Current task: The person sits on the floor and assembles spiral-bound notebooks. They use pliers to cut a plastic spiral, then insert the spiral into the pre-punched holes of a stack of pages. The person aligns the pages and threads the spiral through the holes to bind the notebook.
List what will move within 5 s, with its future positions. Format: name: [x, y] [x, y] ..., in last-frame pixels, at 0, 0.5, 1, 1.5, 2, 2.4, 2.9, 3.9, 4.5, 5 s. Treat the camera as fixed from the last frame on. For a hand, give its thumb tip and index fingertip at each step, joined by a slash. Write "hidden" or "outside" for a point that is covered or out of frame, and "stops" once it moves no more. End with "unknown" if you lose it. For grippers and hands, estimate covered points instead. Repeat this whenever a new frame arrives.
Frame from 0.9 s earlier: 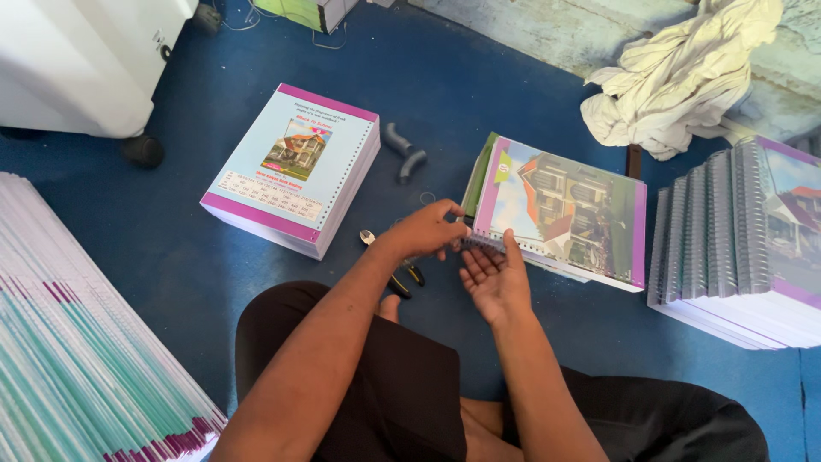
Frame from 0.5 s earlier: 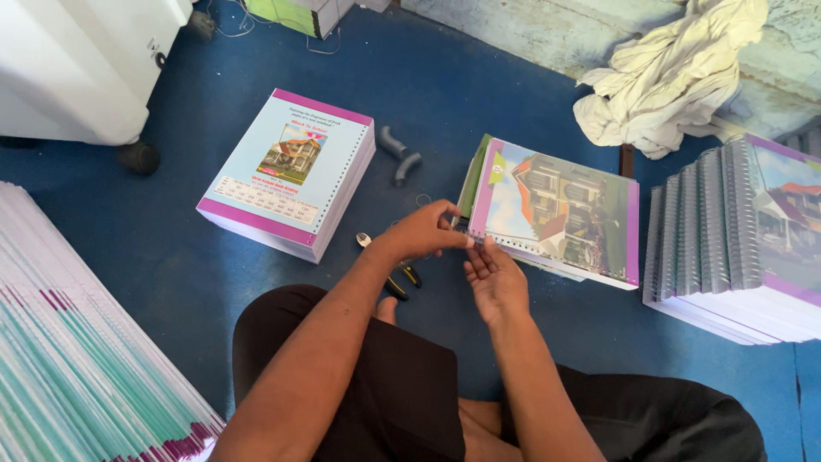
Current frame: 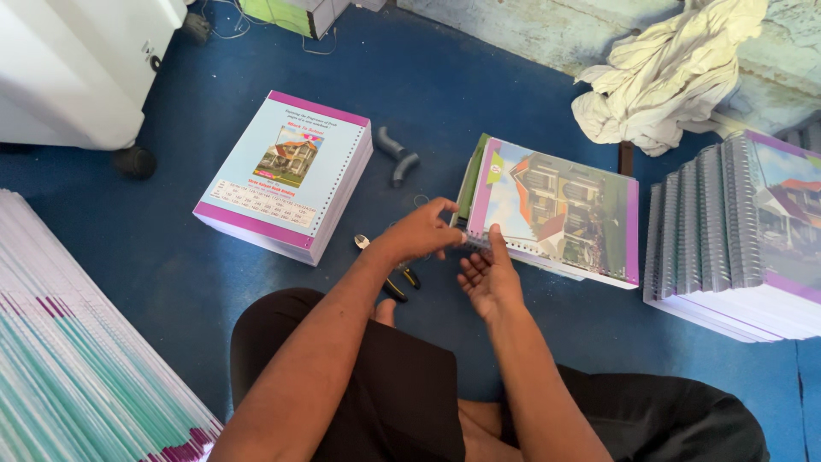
grey plastic spiral coil: [459, 234] [459, 237] [457, 238] [443, 240] [443, 234] [440, 234] [436, 243] [438, 245] [438, 231] [437, 239]
left hand: [460, 239]/[456, 211] [463, 234]/[452, 217] [451, 233]/[443, 210] [475, 264]/[466, 268] [471, 235]/[469, 236] [463, 239]/[451, 237] [474, 234]/[454, 242] [476, 233]/[472, 245] [477, 230]/[454, 234] [463, 232]/[464, 236]
right hand: [497, 227]/[477, 249] [479, 243]/[483, 236] [485, 236]/[478, 242] [502, 261]/[494, 269] [553, 283]/[538, 283] [551, 289]/[535, 286] [539, 292]/[521, 287] [539, 290]/[522, 285] [521, 260]/[506, 261] [506, 245]/[491, 257]

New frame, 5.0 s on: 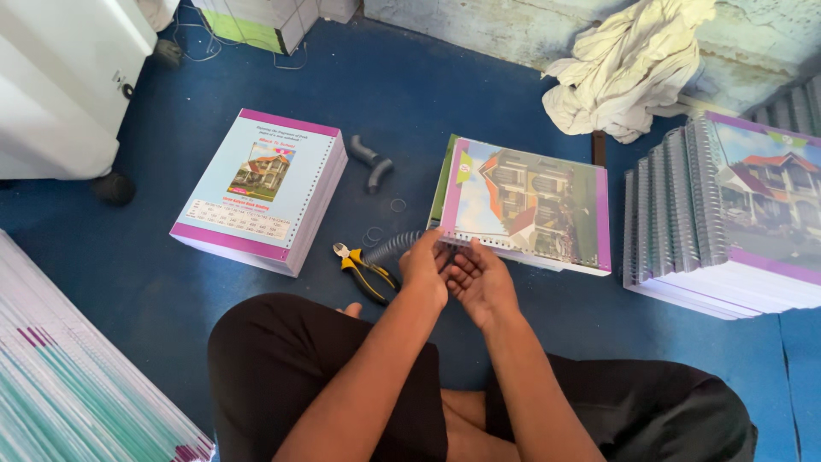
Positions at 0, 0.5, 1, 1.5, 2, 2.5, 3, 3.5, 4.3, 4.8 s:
left hand: [436, 230]/[439, 235] [444, 227]/[425, 232] [440, 227]/[436, 232] [449, 225]/[428, 230] [437, 228]/[437, 231] [443, 226]/[421, 234] [438, 228]/[432, 227] [440, 222]/[425, 232] [445, 229]/[427, 234] [439, 234]/[442, 234]
right hand: [478, 241]/[465, 253] [476, 234]/[457, 248] [473, 241]/[463, 243] [478, 231]/[461, 248] [464, 239]/[463, 239] [473, 228]/[465, 234] [466, 239]/[467, 240] [466, 239]/[463, 237] [481, 236]/[465, 244] [486, 243]/[466, 247]

